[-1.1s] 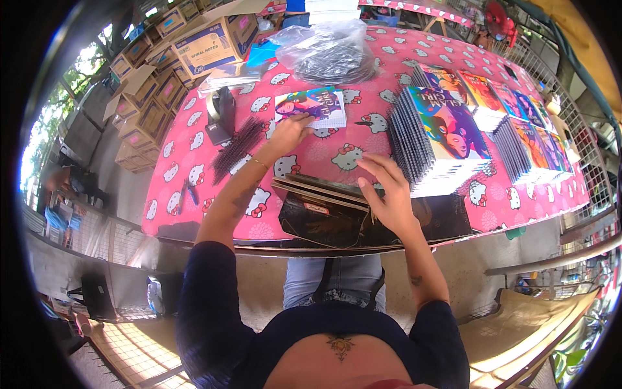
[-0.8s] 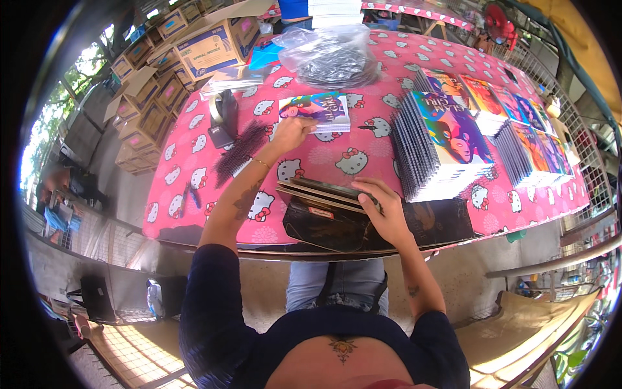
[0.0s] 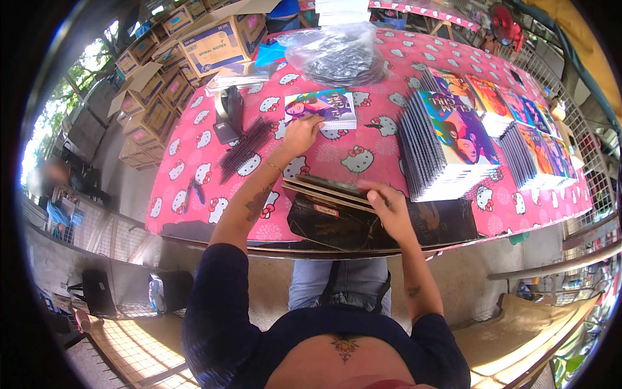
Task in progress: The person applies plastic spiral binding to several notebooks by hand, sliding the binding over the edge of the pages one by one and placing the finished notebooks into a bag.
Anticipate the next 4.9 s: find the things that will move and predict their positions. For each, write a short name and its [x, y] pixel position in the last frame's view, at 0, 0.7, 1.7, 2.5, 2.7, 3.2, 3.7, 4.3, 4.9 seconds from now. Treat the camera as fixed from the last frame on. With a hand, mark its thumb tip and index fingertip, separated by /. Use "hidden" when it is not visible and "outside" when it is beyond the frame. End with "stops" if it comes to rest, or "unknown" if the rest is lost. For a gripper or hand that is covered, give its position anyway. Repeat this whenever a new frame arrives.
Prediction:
unbound notebook with colorful front and blue-pink back cover: [320, 106] [326, 107] [372, 184] [326, 190] [357, 193] [353, 196] [348, 198] stops
black plastic spiral coil: hidden hidden hidden hidden hidden [247, 151] [271, 205] [272, 209] [274, 203]
left hand: [320, 123]/[322, 118] [322, 119]/[325, 102] [361, 168]/[386, 149] [286, 190]/[272, 169] [296, 186]/[296, 169] [258, 146]/[253, 138] [264, 192]/[253, 167] [289, 199]/[290, 185] [293, 197]/[291, 187]
right hand: [370, 191]/[365, 182] [352, 117]/[357, 97] [378, 206]/[377, 201] [351, 209]/[364, 184] [383, 205]/[389, 191] [376, 210]/[385, 194] [380, 207]/[403, 181] [306, 194]/[309, 186] [307, 198]/[309, 193]

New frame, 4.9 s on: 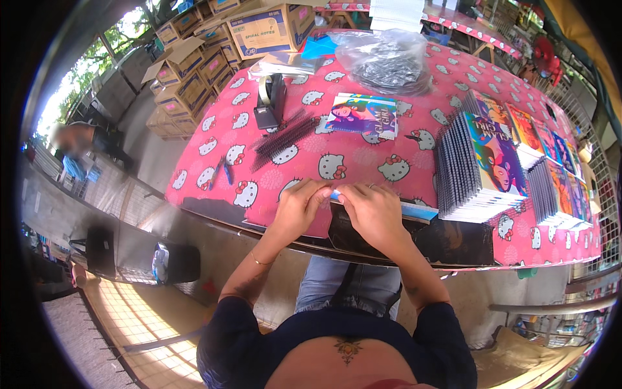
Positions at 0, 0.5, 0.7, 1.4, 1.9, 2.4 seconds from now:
black plastic spiral coil: [307, 197] [309, 195] [308, 193] [314, 191] [323, 184] [357, 195]
left hand: [328, 194]/[327, 184] [333, 198]/[333, 186] [338, 196]/[337, 180] [339, 192]/[335, 182] [345, 197]/[339, 174] [359, 245]/[343, 204]
right hand: [343, 198]/[345, 193] [345, 198]/[347, 192] [348, 200]/[349, 195] [357, 196]/[358, 192] [358, 199]/[356, 192] [381, 205]/[377, 187]

